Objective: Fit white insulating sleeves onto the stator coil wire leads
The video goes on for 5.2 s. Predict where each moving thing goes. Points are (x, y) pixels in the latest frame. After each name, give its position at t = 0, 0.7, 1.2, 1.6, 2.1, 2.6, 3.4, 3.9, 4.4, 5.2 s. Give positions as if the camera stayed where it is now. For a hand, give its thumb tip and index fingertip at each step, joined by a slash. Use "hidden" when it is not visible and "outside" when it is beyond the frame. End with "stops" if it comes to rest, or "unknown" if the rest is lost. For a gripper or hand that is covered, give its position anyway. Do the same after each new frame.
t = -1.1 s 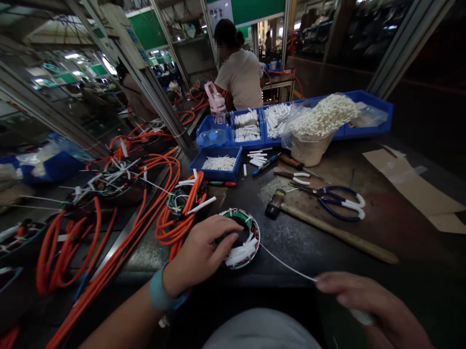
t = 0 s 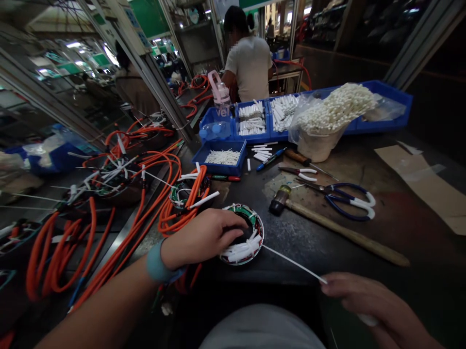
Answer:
stator with orange cables: (240, 235) (241, 236) (240, 233) (234, 229) (242, 234) (239, 232) (241, 233) (239, 235) (235, 235) (246, 219)
blue-handled cutters with white tape: (344, 199) (344, 199) (344, 199) (344, 199) (344, 199) (344, 199) (346, 202) (302, 242) (351, 209) (344, 210)
thin white tie cord: (293, 263) (250, 239) (264, 240) (270, 248) hidden hidden (253, 214) (248, 224) (226, 145) hidden
left hand: (243, 233)/(252, 231) (254, 241)/(255, 240) (261, 241)/(264, 243) (261, 249)/(266, 247) (262, 267)/(251, 246) (264, 264)/(248, 254) (253, 236)/(256, 219) (249, 223)/(252, 224) (224, 154)/(222, 143) (217, 321)/(217, 267)
right hand: (360, 326)/(342, 307) (267, 248)/(262, 245) (264, 249)/(272, 242) (280, 264)/(281, 277) (253, 234)/(249, 227) (254, 231)/(257, 238) (354, 211)/(336, 187) (310, 236)/(287, 228) (353, 213)/(338, 196) (268, 223)/(257, 218)

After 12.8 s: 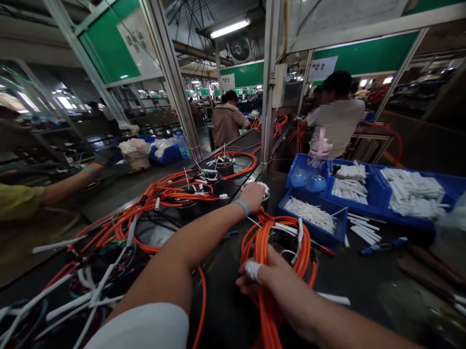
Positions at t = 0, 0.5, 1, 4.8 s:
stator with orange cables: (256, 194) (260, 178) hidden (260, 176)
left hand: (263, 211)/(261, 193) (264, 199)/(262, 188) outside/(183, 335) (215, 175)/(212, 173)
right hand: (245, 274)/(246, 262) (247, 278)/(245, 249) unknown

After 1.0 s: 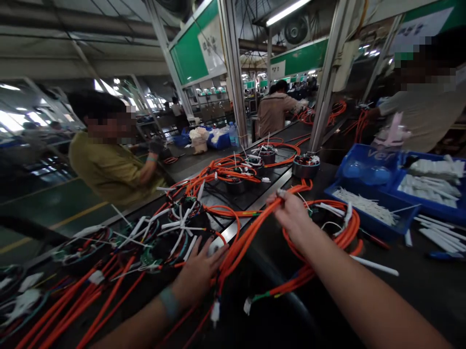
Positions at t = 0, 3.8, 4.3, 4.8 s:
stator with orange cables: hidden (262, 162) (266, 169) (282, 125)
left hand: (220, 279)/(235, 257) (262, 157)/(259, 155) (273, 164)/(271, 164) (298, 106)/(291, 109)

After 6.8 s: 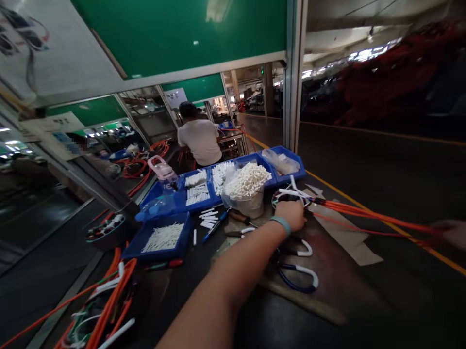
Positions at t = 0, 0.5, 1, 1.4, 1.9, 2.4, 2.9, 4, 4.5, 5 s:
stator with orange cables and long white sleeves: (95, 320) (95, 320) (95, 320) (96, 331) (189, 348) (189, 343) (187, 343) outside outside (191, 340)
left hand: (310, 221)/(303, 209) outside/(150, 328) (85, 331)/(93, 320) outside/(96, 315) outside/(63, 325) (168, 318)/(181, 303) (172, 292)/(180, 282) outside unknown

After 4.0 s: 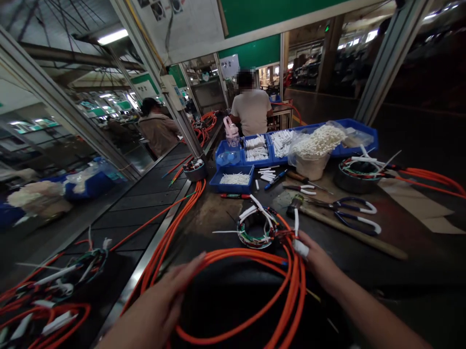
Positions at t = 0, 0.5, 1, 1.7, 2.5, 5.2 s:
stator with orange cables and long white sleeves: (256, 229) (258, 231) (264, 232) (268, 232) (263, 228) (259, 229)
thin white tie cord: (226, 232) (226, 232) (226, 232) (226, 232) (259, 229) (262, 259)
right hand: (291, 241)/(280, 233) (291, 248)/(281, 243) (287, 250)/(279, 262) (293, 240)/(293, 230) (273, 256)/(262, 244) (313, 325)/(290, 309)

